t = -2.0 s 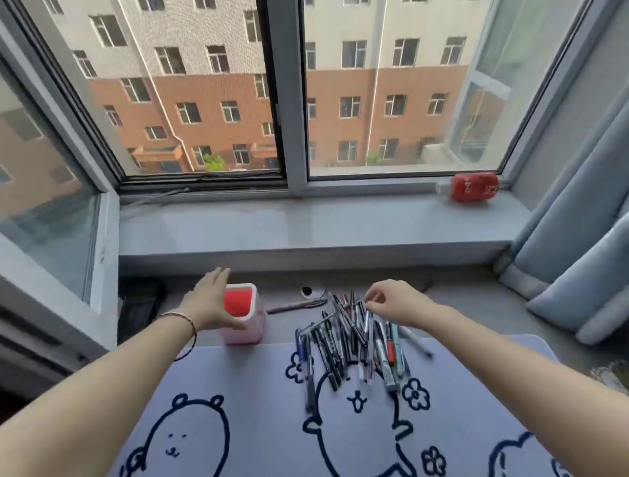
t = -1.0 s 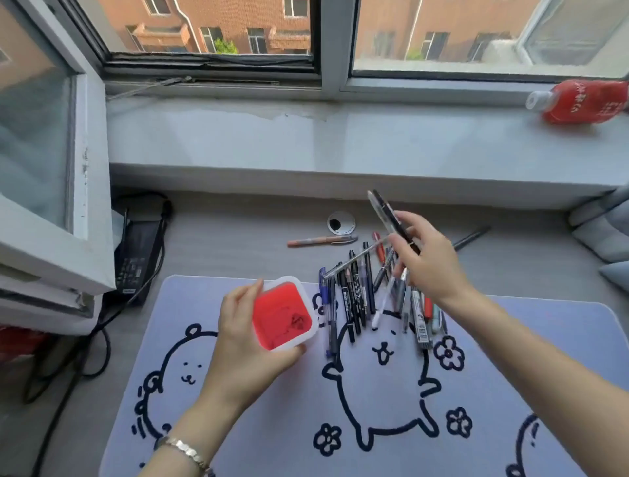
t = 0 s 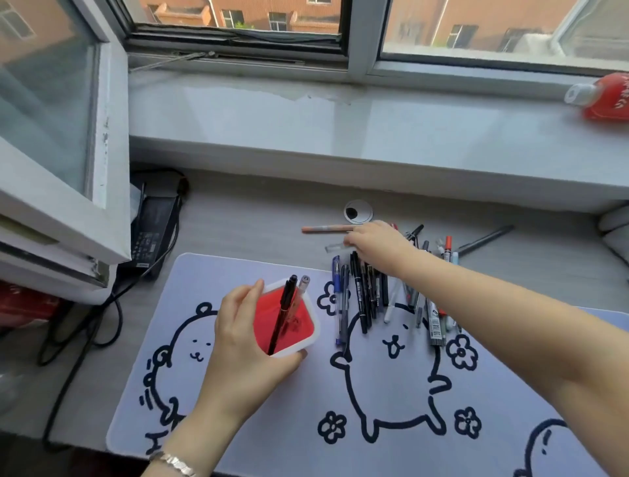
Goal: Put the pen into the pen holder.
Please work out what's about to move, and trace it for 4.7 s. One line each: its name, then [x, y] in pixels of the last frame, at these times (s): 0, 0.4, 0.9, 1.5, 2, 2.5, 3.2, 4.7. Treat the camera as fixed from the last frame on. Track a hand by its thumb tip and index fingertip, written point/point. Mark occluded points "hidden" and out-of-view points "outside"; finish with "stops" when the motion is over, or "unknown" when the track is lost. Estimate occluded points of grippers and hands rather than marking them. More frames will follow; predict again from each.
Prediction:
white and red pen holder: [285, 319] [299, 318] [325, 324] [361, 330] [358, 314] [292, 288] [311, 299] [367, 347]
black pen and clear pen pair: [288, 310] [301, 308] [325, 318] [358, 321] [356, 307] [292, 279] [309, 291] hidden
black pen and silver pen pair: [354, 245] [389, 255] [433, 234] [415, 339] [369, 311] [307, 278] [323, 292] hidden
orange pen: [332, 229] [332, 229] [332, 229] [332, 229] [332, 229] [335, 225] hidden [403, 329]
left hand: [298, 350]/[264, 276] [314, 350]/[281, 273] [342, 359]/[309, 276] [384, 362]/[347, 276] [380, 347]/[341, 263] [307, 313]/[272, 247] [324, 329]/[293, 257] [393, 382]/[361, 297]
right hand: [360, 240]/[345, 236] [392, 264]/[376, 255] [429, 239]/[429, 235] [524, 250]/[497, 312] [410, 253]/[393, 251] [350, 230]/[357, 219] [369, 249]/[379, 249] [401, 311]/[440, 253]

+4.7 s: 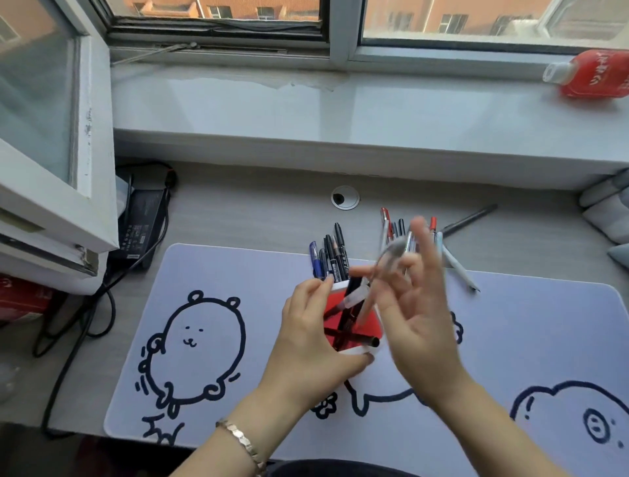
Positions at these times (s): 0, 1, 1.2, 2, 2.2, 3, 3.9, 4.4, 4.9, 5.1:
white and red pen holder: [350, 320] [434, 311] [430, 315] [410, 322] [406, 326] [409, 332] [452, 315] [452, 315] [425, 320] [424, 326]
bunch of blue and black pens: [323, 261] [326, 251] [312, 273] [370, 268] [350, 256] [400, 298] [464, 278] [462, 280] [428, 284] [430, 290]
pair of black pens: [341, 251] [341, 251] [341, 251] [341, 251] [341, 251] [341, 251] [341, 251] [359, 235] [393, 248] [400, 275]
left hand: [375, 351]/[343, 273] [327, 270]/[316, 251] [318, 265]/[314, 255] [366, 242]/[368, 237] [340, 227]/[345, 223] [391, 308]/[414, 259] [371, 232]/[344, 223] [352, 252]/[351, 248] [406, 254]/[423, 239] [401, 276]/[409, 210]
right hand: [377, 279]/[405, 216] [420, 352]/[448, 277] [416, 353]/[447, 278] [390, 362]/[428, 277] [392, 366]/[425, 284] [388, 372]/[420, 285] [435, 348]/[472, 274] [432, 348]/[471, 277] [405, 352]/[436, 280] [411, 361]/[439, 286]

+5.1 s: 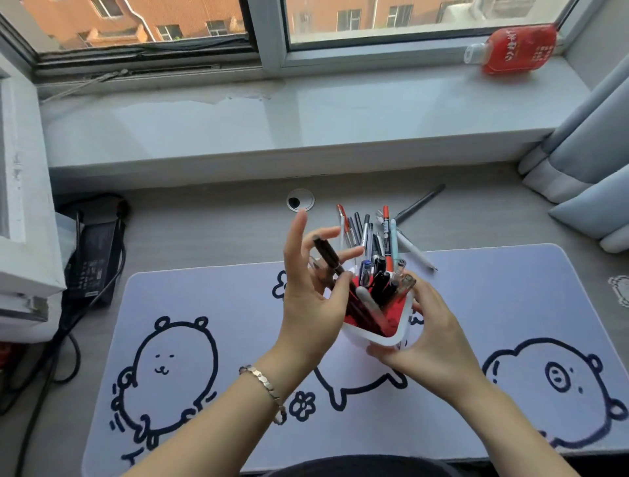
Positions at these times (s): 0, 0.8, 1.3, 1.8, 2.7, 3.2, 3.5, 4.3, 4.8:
white and red pen holder: [375, 313] [429, 292] [448, 294] [396, 303] [390, 321] [436, 294] [466, 292] [428, 311] [402, 331]
bunch of blue and black pens: [371, 278] [432, 260] [451, 263] [391, 270] hidden hidden hidden hidden hidden
white pen and clear pen pair: [341, 242] [341, 242] [350, 236] [361, 310] [380, 297] hidden hidden hidden hidden
gray pen and translucent pen pair: hidden [376, 242] [376, 242] [376, 242] [376, 242] [376, 242] [372, 248] [366, 257] [377, 351]
left hand: [344, 270]/[328, 207] [355, 246]/[344, 227] [340, 254]/[339, 257] [346, 308]/[348, 302] [370, 298]/[372, 255] [373, 221]/[386, 210] [379, 251]/[357, 246] [340, 249]/[345, 254] [359, 340]/[349, 322]
right hand: [368, 349]/[384, 273] [408, 321]/[444, 256] [428, 325]/[466, 259] [387, 340]/[408, 260] [365, 354]/[382, 277] [415, 322]/[448, 260] [447, 313]/[480, 263] [406, 338]/[441, 272] [392, 366]/[410, 288]

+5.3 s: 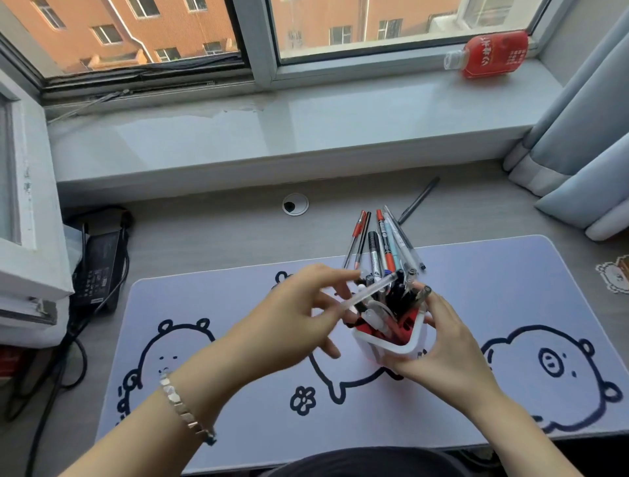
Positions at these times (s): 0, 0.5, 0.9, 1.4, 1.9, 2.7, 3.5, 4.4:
white and red pen holder: [390, 328] [391, 325] [385, 329] [339, 311] [270, 297] [278, 288] [321, 327] [310, 305]
gray pen and translucent pen pair: [366, 294] [340, 313] hidden hidden hidden hidden hidden hidden
red pen and black pen pair: [358, 239] [358, 239] [358, 239] [358, 239] [351, 234] [343, 222] [360, 280] hidden
left hand: [346, 302]/[371, 273] [339, 305]/[342, 289] [407, 312]/[396, 251] [354, 353]/[320, 245] [300, 325]/[249, 253] [299, 317]/[257, 245] [350, 335]/[300, 263] [346, 317]/[298, 254]
right hand: [377, 358]/[400, 281] [376, 354]/[397, 279] [354, 348]/[352, 280] [334, 350]/[341, 267] [365, 252]/[351, 249] [339, 217]/[343, 216] [362, 258]/[359, 249] [324, 276]/[317, 251]

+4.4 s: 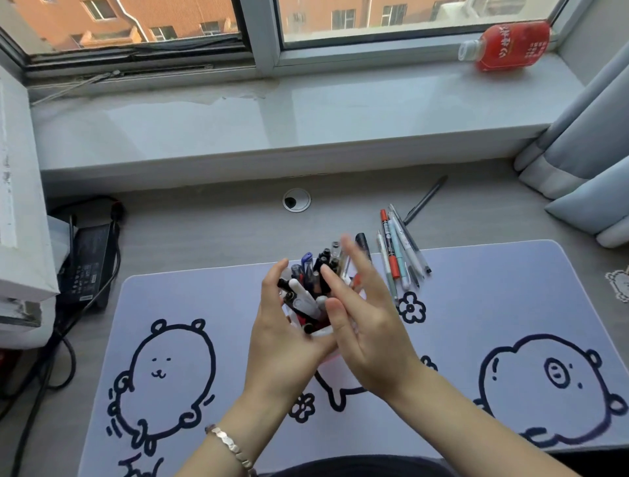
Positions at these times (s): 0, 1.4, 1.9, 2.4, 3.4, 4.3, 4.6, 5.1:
white and red pen holder: [314, 317] [300, 327] [331, 342] [332, 355] [319, 322] [299, 320] [312, 330] [305, 343]
black marker and gray pen pair: [371, 258] [403, 253] [369, 295] [347, 308] [332, 303] [312, 313] [315, 327] [314, 333]
red marker pen: [389, 244] [389, 244] [389, 244] [389, 244] [383, 231] [382, 300] [356, 313] [331, 311]
light blue pen: [399, 256] hidden hidden hidden [393, 237] [379, 290] [371, 321] [397, 288]
left hand: [353, 331]/[303, 261] [328, 334]/[273, 268] [361, 361]/[313, 269] [367, 359]/[311, 270] [353, 330]/[301, 254] [335, 339]/[285, 264] [348, 354]/[298, 273] [340, 354]/[287, 281]
right hand: [331, 287]/[323, 258] [394, 220]/[395, 223] [356, 279]/[362, 262] [331, 315]/[355, 237] [397, 250]/[403, 248] [394, 294]/[378, 289] [348, 315]/[346, 299] [399, 292]/[395, 283]

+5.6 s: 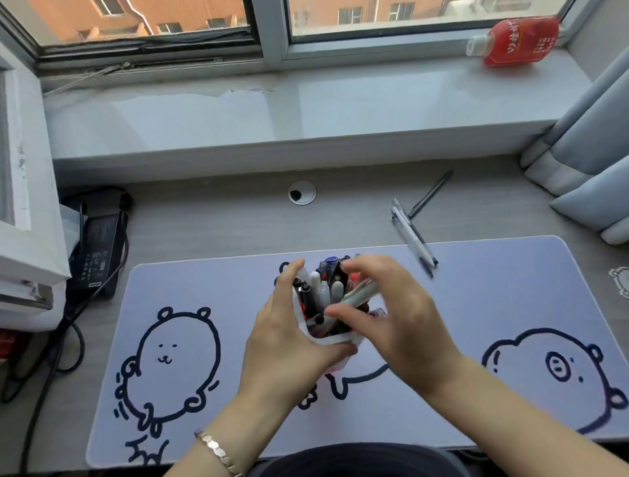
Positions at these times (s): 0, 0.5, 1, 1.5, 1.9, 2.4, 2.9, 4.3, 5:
white and red pen holder: [329, 325] [331, 309] [316, 311] [306, 320] [328, 325] [335, 341] [339, 341] [327, 324] [314, 290]
black marker and gray pen pair: [324, 308] [327, 301] [330, 295] [318, 299] hidden hidden hidden hidden hidden
red marker pen: [337, 289] [341, 282] [344, 275] [331, 279] [340, 284] [352, 290] [364, 297] hidden hidden
pair of white pens: [413, 241] [413, 241] [392, 233] [426, 193] [382, 276] [361, 278] [368, 228] [341, 304] [318, 287]
left hand: [368, 349]/[315, 260] [367, 310]/[321, 245] [348, 318]/[298, 254] [338, 325]/[288, 255] [365, 332]/[310, 260] [374, 345]/[316, 264] [369, 344]/[322, 271] [363, 339]/[297, 252] [342, 310]/[298, 240]
right hand: [326, 298]/[338, 261] [339, 269]/[326, 240] [411, 238]/[410, 231] [408, 183]/[412, 198] [363, 283]/[362, 281] [338, 266]/[351, 247] [374, 195]/[365, 192] [344, 288]/[342, 257] [324, 285]/[318, 258]

